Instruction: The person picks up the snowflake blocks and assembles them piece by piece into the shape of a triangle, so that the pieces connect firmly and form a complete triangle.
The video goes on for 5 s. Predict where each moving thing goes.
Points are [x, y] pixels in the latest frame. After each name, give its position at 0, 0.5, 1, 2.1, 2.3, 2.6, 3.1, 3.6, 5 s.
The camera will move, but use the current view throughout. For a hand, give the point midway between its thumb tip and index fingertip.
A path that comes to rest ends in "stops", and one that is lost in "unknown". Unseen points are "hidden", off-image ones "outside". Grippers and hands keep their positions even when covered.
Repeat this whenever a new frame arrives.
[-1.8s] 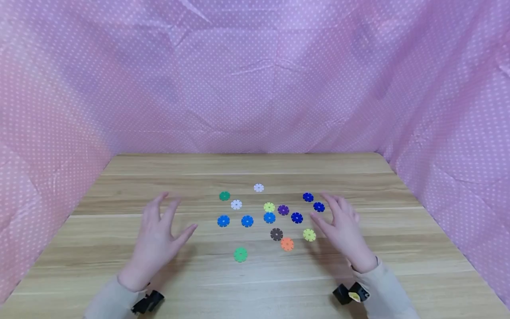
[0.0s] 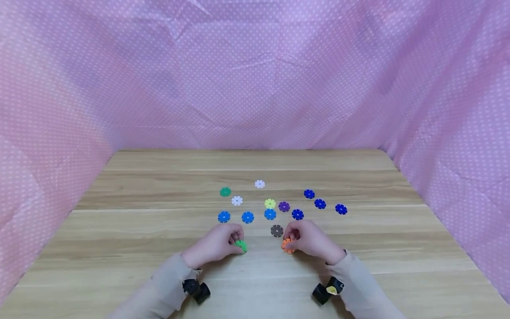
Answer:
light green snowflake block: [241, 245] [244, 227] [248, 223] [253, 221] [253, 222] [253, 225] [252, 226] [250, 225] [237, 226]
orange snowflake block: [288, 245] [281, 237] [275, 222] [267, 221] [267, 222] [268, 223] [266, 226] [262, 224] [251, 224]
left hand: [241, 250] [243, 229] [247, 224] [252, 224] [254, 226] [254, 230] [253, 232] [250, 230] [248, 227]
right hand: [284, 246] [280, 240] [272, 224] [265, 221] [265, 222] [265, 225] [262, 228] [259, 226] [302, 228]

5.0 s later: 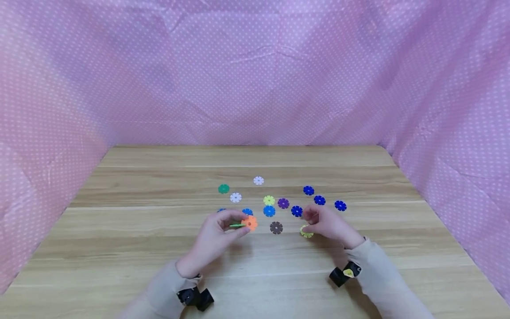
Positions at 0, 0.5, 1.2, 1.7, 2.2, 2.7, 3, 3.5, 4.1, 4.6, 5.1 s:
light green snowflake block: [237, 226] [237, 227] [237, 224] [242, 223] [244, 223] [248, 226] [247, 228] [250, 231] [242, 223] [237, 221] [229, 220]
orange snowflake block: [250, 223] [250, 224] [251, 222] [256, 221] [258, 222] [261, 225] [261, 227] [263, 232] [256, 224] [249, 223] [242, 222]
yellow snowflake block: [307, 231] [306, 231] [302, 222] [279, 223] [273, 222] [275, 223] [274, 225] [275, 230] [267, 222] [261, 221] [254, 221]
left hand: [248, 226] [248, 226] [247, 224] [252, 224] [254, 222] [258, 225] [258, 229] [261, 233] [252, 222] [257, 224] [249, 224]
right hand: [301, 226] [303, 233] [296, 223] [275, 225] [272, 225] [273, 227] [273, 230] [274, 234] [266, 226] [261, 225] [268, 221]

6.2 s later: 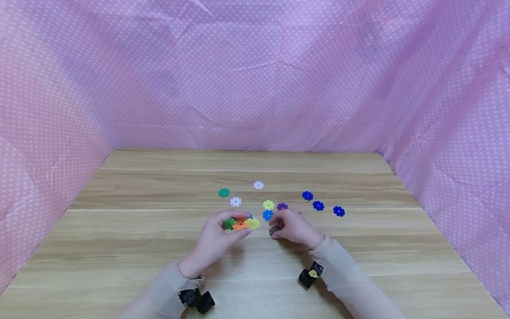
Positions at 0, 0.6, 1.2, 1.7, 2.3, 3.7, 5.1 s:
light green snowflake block: [229, 224] [226, 224] [226, 223] [228, 224] [230, 225] [235, 230] [215, 227]
orange snowflake block: [241, 225] [238, 225] [239, 224] [240, 224] [242, 225] [246, 232] [226, 228]
yellow snowflake block: [253, 223] [250, 223] [251, 222] [252, 223] [253, 223] [258, 230] [237, 226]
brown snowflake block: [274, 231] [273, 229] [268, 222] [267, 222] [266, 223] [268, 229] [249, 226]
left hand: [248, 226] [245, 226] [245, 226] [247, 226] [249, 227] [254, 238] [231, 231]
right hand: [269, 234] [269, 234] [267, 225] [265, 222] [264, 223] [265, 230] [289, 210]

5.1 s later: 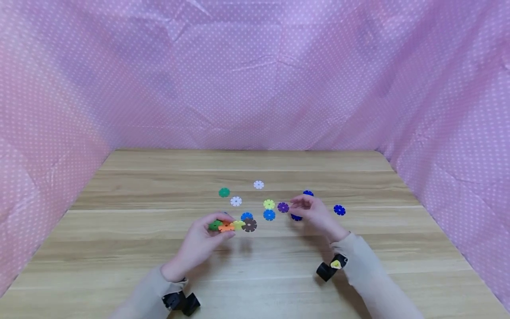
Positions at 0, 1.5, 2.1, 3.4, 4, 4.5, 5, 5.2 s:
light green snowflake block: [215, 226] [217, 225] [219, 224] [224, 223] [227, 226] [227, 229] [225, 227] [222, 225]
orange snowflake block: [226, 227] [229, 226] [230, 225] [236, 223] [238, 226] [239, 229] [236, 226] [233, 225]
yellow snowflake block: [237, 225] [241, 225] [242, 224] [248, 222] [250, 226] [251, 228] [248, 225] [245, 223]
brown snowflake block: [249, 225] [252, 226] [253, 225] [260, 223] [261, 226] [261, 228] [258, 226] [255, 223]
dark blue snowflake block: [296, 216] [299, 213] [286, 218] [272, 221] [273, 226] [271, 228] [269, 225] [266, 222]
left hand: [231, 230] [233, 228] [234, 227] [242, 225] [246, 228] [247, 231] [242, 230] [238, 226]
right hand: [289, 208] [293, 219] [284, 219] [271, 224] [272, 230] [270, 231] [268, 228] [269, 226]

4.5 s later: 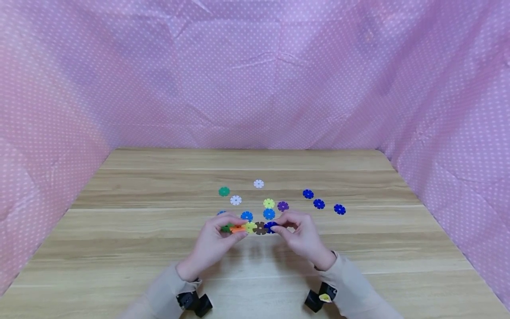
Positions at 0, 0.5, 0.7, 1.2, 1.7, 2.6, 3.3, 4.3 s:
light green snowflake block: [226, 229] [224, 226] [221, 224] [206, 219] [200, 219] [200, 220] [208, 208] [236, 177]
orange snowflake block: [238, 229] [235, 226] [232, 224] [217, 218] [212, 219] [212, 221] [218, 213] [240, 186]
yellow snowflake block: [250, 227] [247, 224] [244, 222] [229, 216] [224, 216] [224, 219] [228, 219] [244, 196]
brown snowflake block: [261, 228] [258, 225] [255, 222] [240, 216] [235, 216] [235, 220] [237, 226] [247, 206]
dark blue snowflake block: [271, 227] [269, 224] [266, 221] [251, 215] [246, 215] [246, 219] [247, 232] [251, 217]
left hand: [246, 231] [242, 229] [238, 226] [222, 220] [217, 218] [215, 219] [219, 205] [237, 205]
right hand: [269, 230] [267, 227] [269, 226] [273, 213] [268, 212] [263, 217] [260, 221] [258, 220]

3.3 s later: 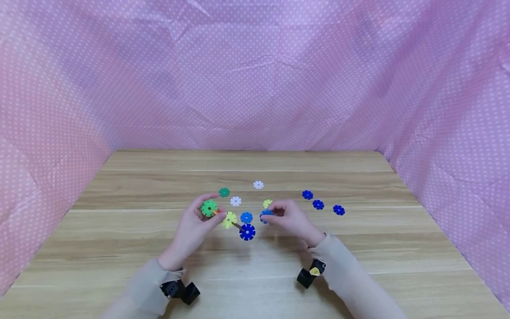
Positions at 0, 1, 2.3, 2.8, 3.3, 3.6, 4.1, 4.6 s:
light green snowflake block: [209, 208] [236, 178] [240, 179] [244, 179] [247, 182] [246, 182] [236, 179] [229, 178]
orange snowflake block: [218, 214] [240, 187] [242, 187] [246, 189] [248, 192] [247, 193] [237, 188] [230, 187]
yellow snowflake block: [229, 220] [244, 196] [244, 197] [247, 199] [248, 202] [247, 202] [237, 198] [230, 197]
brown snowflake block: [237, 226] [247, 206] [245, 207] [247, 208] [249, 212] [247, 212] [238, 207] [231, 207]
dark blue snowflake block: [247, 232] [251, 218] [247, 219] [248, 221] [250, 224] [248, 224] [239, 220] [232, 219]
light blue snowflake block: [266, 215] [266, 213] [261, 217] [260, 219] [260, 223] [257, 222] [250, 218] [244, 218]
left hand: [219, 206] [237, 205] [243, 218] [244, 220] [246, 224] [244, 223] [235, 219] [227, 217]
right hand: [260, 221] [258, 220] [259, 221] [260, 225] [259, 228] [256, 227] [259, 216] [273, 202]

